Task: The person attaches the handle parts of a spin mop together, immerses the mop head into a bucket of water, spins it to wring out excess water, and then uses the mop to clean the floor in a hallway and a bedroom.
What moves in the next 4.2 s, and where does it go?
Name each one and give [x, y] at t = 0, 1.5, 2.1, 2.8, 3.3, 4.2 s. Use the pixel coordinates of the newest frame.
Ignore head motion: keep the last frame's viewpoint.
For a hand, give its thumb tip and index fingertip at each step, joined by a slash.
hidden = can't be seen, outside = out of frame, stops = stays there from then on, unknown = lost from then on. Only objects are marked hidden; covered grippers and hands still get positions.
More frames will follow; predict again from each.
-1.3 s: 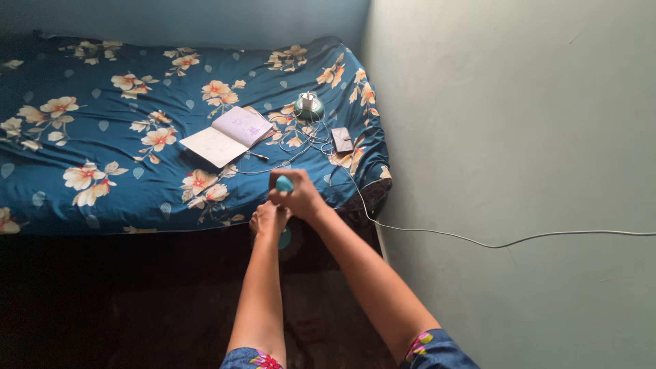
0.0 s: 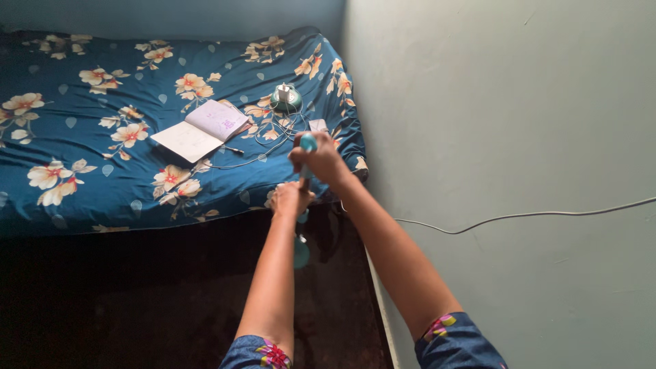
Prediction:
teal spin mop: [302, 210] [347, 207] [378, 207] [375, 201] [378, 205] [356, 202]
left hand: [313, 195]/[303, 190] [351, 191]/[337, 191] [382, 195]/[373, 193] [374, 187]/[363, 188] [387, 190]/[376, 182] [365, 188]/[353, 181]
right hand: [292, 151]/[294, 156] [344, 172]/[346, 166] [378, 142]/[378, 149] [374, 159]/[378, 159] [392, 133]/[392, 139] [364, 146]/[362, 146]

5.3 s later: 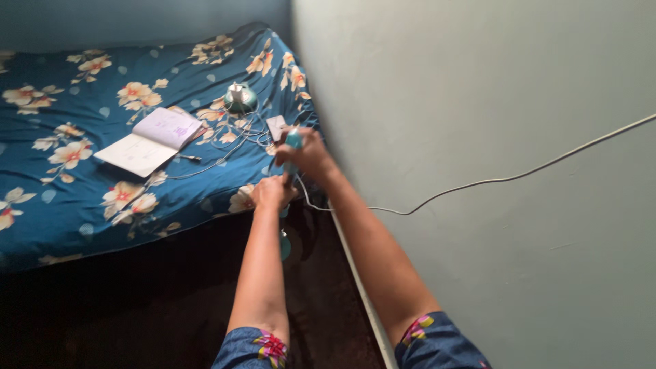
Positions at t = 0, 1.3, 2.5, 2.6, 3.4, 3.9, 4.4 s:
teal spin mop: [285, 208] [225, 221] [191, 227] [190, 226] [184, 219] [174, 220] [147, 228]
left hand: [295, 190]/[285, 183] [242, 197]/[228, 197] [216, 211]/[205, 205] [215, 208]/[203, 203] [201, 203]/[195, 203] [197, 201]/[191, 201] [180, 206]/[175, 203]
right hand: [277, 151]/[280, 152] [198, 173]/[205, 172] [156, 179]/[171, 180] [151, 176]/[168, 178] [130, 158]/[153, 167] [122, 157]/[145, 165] [79, 170]/[107, 178]

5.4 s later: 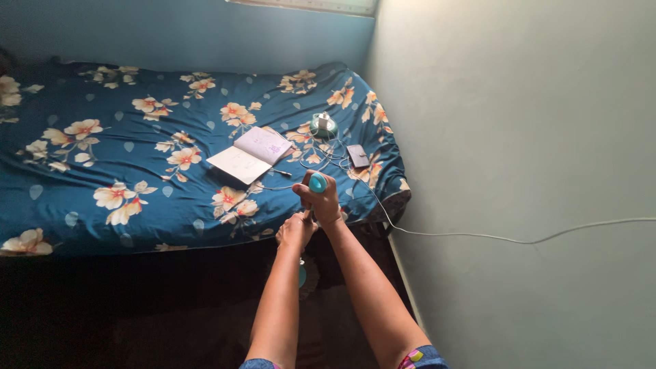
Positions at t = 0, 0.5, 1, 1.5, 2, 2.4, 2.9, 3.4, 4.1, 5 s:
teal spin mop: [305, 236] [299, 233] [278, 239] [262, 229] [251, 231] [235, 234] [221, 235] [203, 235] [187, 237] [148, 245]
left hand: [317, 219]/[309, 219] [314, 223]/[308, 222] [299, 223]/[292, 217] [279, 216]/[275, 210] [268, 218]/[264, 215] [254, 217]/[248, 207] [238, 220]/[231, 218] [222, 209]/[212, 204] [206, 217]/[201, 212] [173, 232]/[165, 234]
right hand: [293, 185]/[305, 194] [288, 186]/[298, 195] [271, 160]/[280, 170] [244, 185]/[255, 188] [232, 197]/[239, 195] [215, 180]/[222, 183] [193, 208]/[204, 203] [173, 170]/[183, 168] [153, 199]/[162, 195] [100, 239]/[113, 232]

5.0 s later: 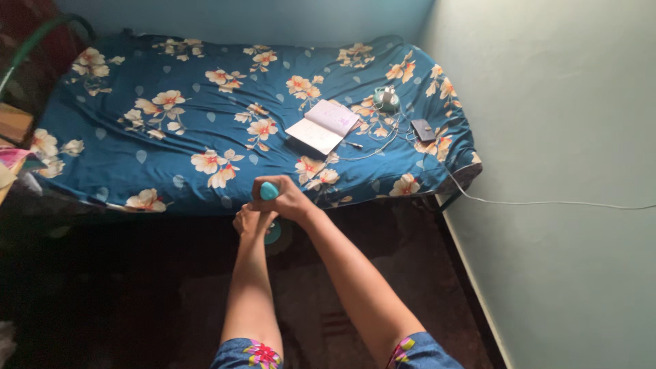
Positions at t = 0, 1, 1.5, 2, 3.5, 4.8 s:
teal spin mop: [269, 217] [259, 202] [268, 191] [248, 192] [44, 219] [45, 248]
left hand: [278, 207]/[267, 209] [269, 186]/[257, 186] [280, 172]/[269, 173] [258, 176]/[246, 168] [68, 231]/[59, 230] [79, 237]/[59, 232]
right hand: [250, 209]/[259, 203] [232, 151]/[243, 152] [245, 127]/[253, 129] [202, 147]/[212, 144] [1, 201]/[5, 189] [12, 262]/[8, 249]

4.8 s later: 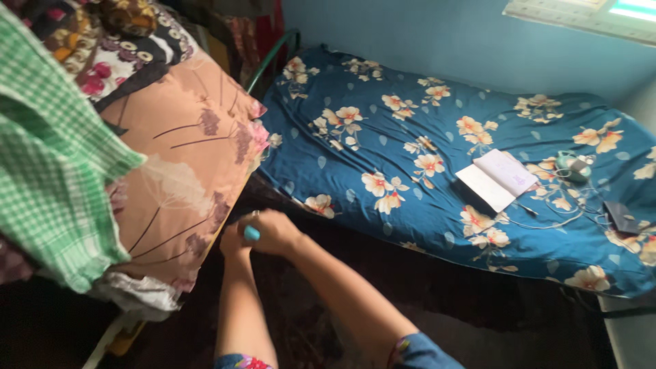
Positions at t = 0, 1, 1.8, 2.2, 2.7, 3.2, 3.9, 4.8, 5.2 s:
teal spin mop: [248, 232] [268, 225] [310, 223] [322, 221] [329, 218] [328, 212] [312, 208] [286, 210] [285, 212]
left hand: [260, 225]/[248, 216] [275, 238]/[271, 216] [326, 213]/[311, 209] [330, 214]/[325, 208] [334, 210]/[326, 206] [335, 204]/[326, 200] [324, 200]/[321, 199] [299, 203]/[286, 193] [300, 195]/[294, 195]
right hand: [243, 244]/[243, 233] [259, 251]/[265, 238] [288, 197]/[302, 187] [307, 195]/[316, 188] [319, 187]/[325, 182] [313, 178]/[321, 174] [297, 163]/[306, 159] [266, 191]/[271, 182] [279, 163]/[280, 154]

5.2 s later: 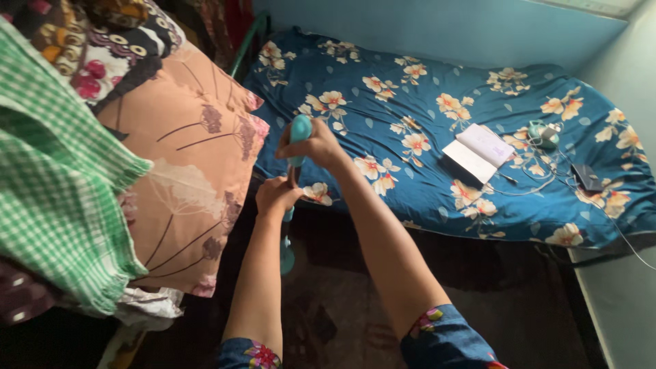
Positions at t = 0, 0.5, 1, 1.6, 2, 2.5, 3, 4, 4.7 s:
teal spin mop: [289, 205] [269, 198] [275, 202] [297, 206] [306, 209] [334, 208] [337, 206] [363, 215] [360, 214]
left hand: [300, 186]/[292, 186] [275, 186]/[268, 186] [285, 193]/[274, 190] [306, 195]/[290, 188] [316, 202]/[300, 190] [340, 197]/[331, 195] [343, 196]/[333, 195] [362, 209]/[356, 200] [359, 214]/[342, 191]
right hand: [283, 155]/[283, 146] [265, 179]/[262, 175] [254, 178]/[263, 174] [289, 199]/[289, 194] [301, 200]/[301, 194] [321, 155]/[328, 157] [325, 151]/[334, 155] [337, 157]/[351, 159] [359, 206]/[366, 205]

